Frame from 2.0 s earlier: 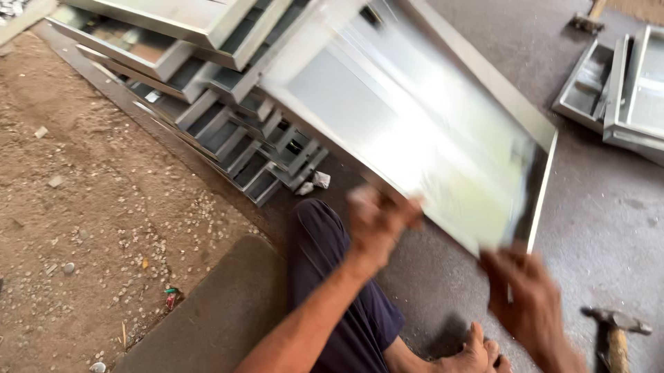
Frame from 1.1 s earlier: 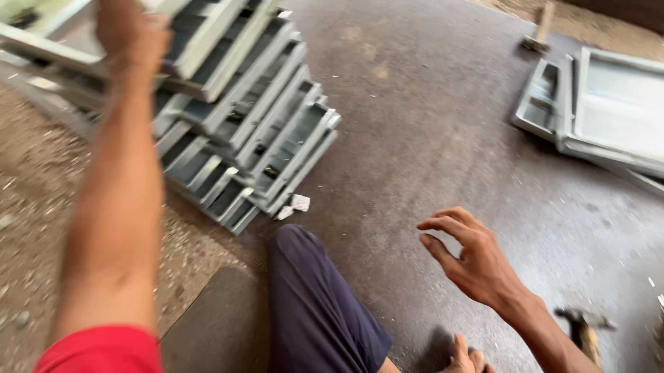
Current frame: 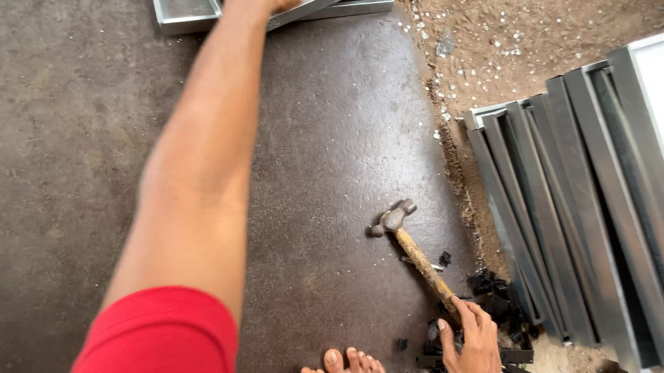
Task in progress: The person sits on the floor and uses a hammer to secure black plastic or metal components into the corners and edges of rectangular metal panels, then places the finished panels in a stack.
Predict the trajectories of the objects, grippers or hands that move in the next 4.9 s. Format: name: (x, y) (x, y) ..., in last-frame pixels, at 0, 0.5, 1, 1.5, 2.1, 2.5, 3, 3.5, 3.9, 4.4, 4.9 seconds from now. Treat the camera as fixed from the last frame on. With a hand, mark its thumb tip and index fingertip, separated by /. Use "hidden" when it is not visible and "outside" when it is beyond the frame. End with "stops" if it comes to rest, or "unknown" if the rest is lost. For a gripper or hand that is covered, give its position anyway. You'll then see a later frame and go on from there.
galvanized metal panel with center rib: hidden (286, 245) (168, 357) outside outside outside outside outside outside outside outside
wooden-handled ball-peen hammer: (417, 254) (417, 254) (417, 254) (417, 254) (417, 254) (417, 254) (417, 254) (417, 254) (417, 254) (417, 254) (424, 266)
right hand: (442, 323)/(455, 298) (492, 353)/(500, 338) (525, 366)/(530, 357) (488, 370)/(483, 359) (509, 274)/(509, 273) (511, 277)/(514, 280) (533, 273)/(529, 274) (350, 323)/(347, 316) (332, 342)/(347, 330) (342, 342)/(354, 330) outside

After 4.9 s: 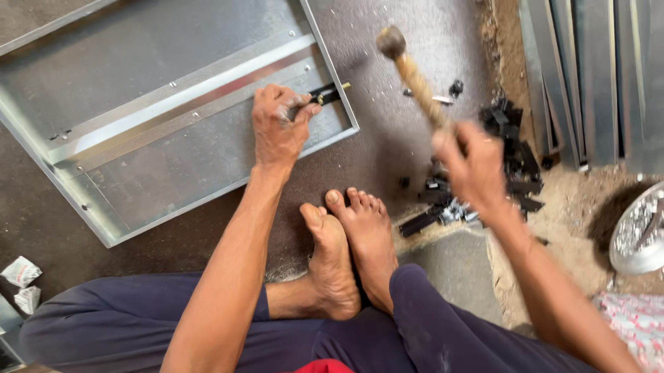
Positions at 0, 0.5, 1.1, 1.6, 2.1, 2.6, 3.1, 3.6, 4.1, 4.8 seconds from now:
wooden-handled ball-peen hammer: (417, 85) (367, 114) (427, 186) (427, 180) (472, 108) (434, 102) (514, 151) (422, 165) (601, 165) (418, 155)
thin steel punch: (438, 98) (438, 98) (438, 98) (323, 76) (329, 81) (312, 66) (399, 198) stops
thick steel cylinder punch: (458, 172) (458, 172) (458, 172) (458, 172) hidden hidden hidden (329, 66) (340, 82) (331, 90)
left hand: (319, 106)/(309, 99) (321, 108)/(313, 109) (386, 117)/(407, 102) (333, 81)/(338, 69) (329, 86)/(337, 74) (321, 73)/(324, 66) (449, 161)/(455, 152) (332, 77)/(336, 58) (334, 91)/(336, 73) (329, 96)/(333, 71)
right hand: (440, 138)/(444, 140) (385, 157)/(398, 171) (437, 228)/(441, 250) (443, 223)/(446, 223) (449, 169)/(453, 190) (449, 162)/(449, 180) (509, 204)/(500, 227) (445, 212)/(450, 228) (524, 180)/(481, 172) (435, 202)/(427, 205)

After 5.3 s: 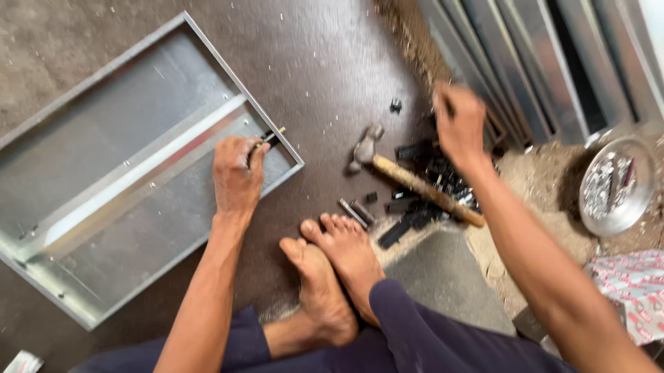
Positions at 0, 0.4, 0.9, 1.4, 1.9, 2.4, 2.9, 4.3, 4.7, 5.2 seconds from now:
galvanized metal panel with center rib: (130, 174) (130, 174) (119, 172) (65, 179) (130, 161) (60, 172) (120, 157) (126, 156) (128, 154) (139, 153)
wooden-handled ball-peen hammer: (413, 182) (413, 182) (413, 182) (413, 182) (413, 182) (413, 182) (387, 169) (313, 141) (323, 132) (362, 102)
black latch with brass bolt: (267, 142) (211, 128) stops
left hand: (267, 144)/(261, 142) (255, 195)/(236, 182) (241, 202)/(232, 195) (188, 179)/(174, 175) (253, 192)/(244, 187) (173, 146)/(156, 146) (252, 176)/(238, 167) (254, 172)/(247, 165) (235, 117)/(227, 125) (249, 111)/(228, 113)
right hand: (436, 96)/(438, 86) (418, 45)/(425, 47) (411, 88)/(417, 87) (316, 141)/(312, 130) (403, 12)/(405, 17) (265, 127)/(252, 95) (397, 191)/(415, 166) (336, 192)/(351, 202) (346, 193)/(361, 206) (360, 189)/(361, 195)

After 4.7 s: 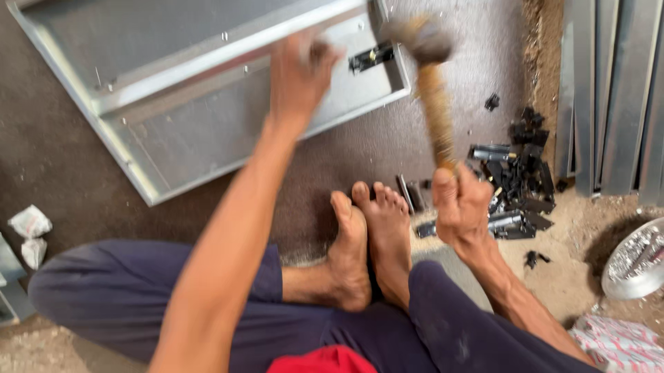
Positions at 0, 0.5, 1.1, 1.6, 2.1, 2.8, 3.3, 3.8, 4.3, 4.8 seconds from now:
galvanized metal panel with center rib: (220, 54) (221, 57) (226, 57) (217, 59) outside (177, 57) (179, 117) stops
wooden-handled ball-peen hammer: (436, 104) (509, 85) (595, 143) (460, 154) (462, 147) stops
black latch with brass bolt: hidden hidden hidden hidden hidden (586, 133) (560, 168) (538, 150) (283, 6) outside
left hand: (345, 55)/(331, 61) (349, 55)/(329, 48) (355, 51)/(333, 37) (376, 56)/(328, 28) (311, 7)/outside (317, 150)/(291, 133) (395, 167)/(380, 157) (453, 147)/(443, 146) (262, 45)/(254, 25) (273, 47)/(265, 12)
right hand: (444, 175)/(444, 193) (480, 176)/(459, 182) (463, 161)/(451, 166) (468, 202)/(478, 212) (362, 144)/(388, 96) (519, 139)/(530, 124) (500, 147)/(506, 146) (500, 151)/(505, 134) (529, 31)/(532, 29) (425, 17)/(424, 13)

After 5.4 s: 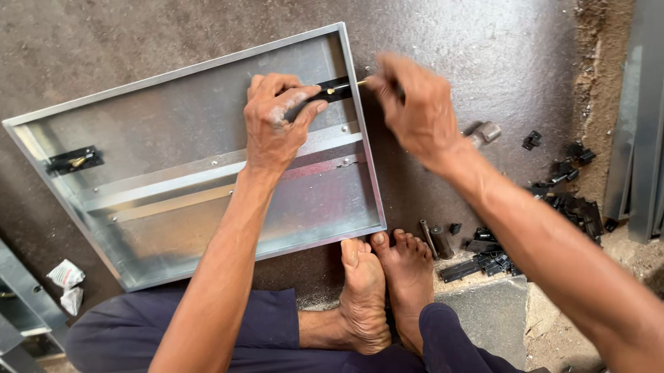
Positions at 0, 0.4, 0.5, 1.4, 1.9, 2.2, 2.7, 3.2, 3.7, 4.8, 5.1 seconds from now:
wooden-handled ball-peen hammer: (479, 137) (479, 137) (479, 137) (409, 154) (384, 133) (489, 125) (522, 194) (469, 182) (446, 123) (470, 172) (471, 174)
black latch with brass bolt: (334, 90) (334, 93) (336, 90) (340, 103) (337, 108) (357, 94) stops
thin steel punch: (428, 238) (428, 238) (428, 238) (428, 238) (428, 238) (428, 238) (401, 160) (361, 46) (371, 49) (471, 202) (471, 202)
thick steel cylinder punch: (442, 242) (442, 242) (442, 242) (442, 242) (442, 242) (442, 242) (442, 242) (442, 242) (442, 242) (357, 55) (367, 60)
left hand: (326, 104)/(317, 87) (328, 103)/(320, 90) (330, 103)/(323, 90) (344, 107)/(331, 100) (341, 107)/(328, 108) (339, 116)/(333, 105) (405, 257)/(427, 249) (365, 58)/(369, 41) (359, 63)/(371, 44) (358, 63)/(367, 50) (359, 65)/(366, 52)
right hand: (369, 86)/(375, 77) (354, 103)/(366, 99) (354, 106)/(369, 100) (435, 206)/(440, 213) (418, 180)/(432, 201) (490, 199)/(475, 219) (511, 247)/(491, 267) (480, 232)/(466, 256) (475, 199)/(472, 224) (482, 224)/(478, 253) (483, 226)/(480, 254)

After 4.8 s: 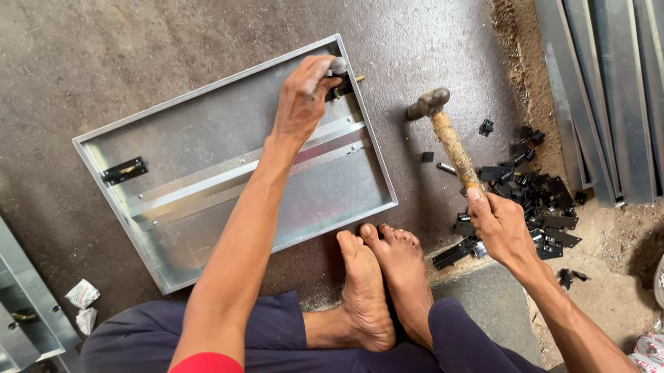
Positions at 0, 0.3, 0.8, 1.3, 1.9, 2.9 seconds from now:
wooden-handled ball-peen hammer: (451, 147) (453, 149) (446, 148) (495, 83) (403, 116) (494, 226)
thick steel cylinder punch: (337, 66) (345, 68) (345, 71) (341, 76) (335, 59) (509, 140)
left hand: (340, 70)/(345, 58) (341, 71)/(345, 59) (338, 78)/(346, 58) (335, 79)/(346, 64) (329, 70)/(335, 52) (315, 246)/(302, 234)
right hand: (472, 191)/(475, 220) (474, 192)/(477, 221) (468, 193)/(470, 222) (454, 164)/(445, 178) (428, 172)/(429, 188) (526, 108)/(530, 108)

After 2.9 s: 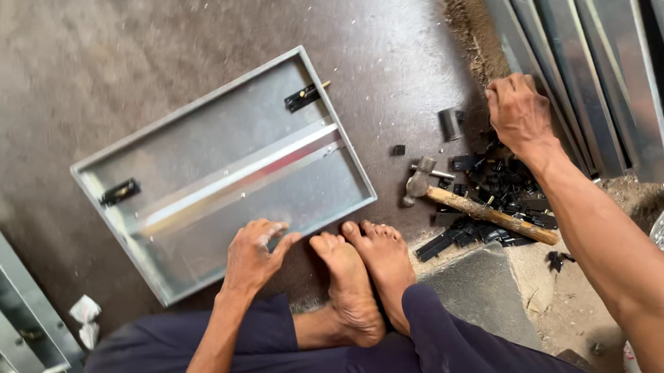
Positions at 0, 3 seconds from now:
wooden-handled ball-peen hammer: (475, 209) (383, 145)
right hand: (492, 93)/(497, 93) (404, 185)/(415, 208)

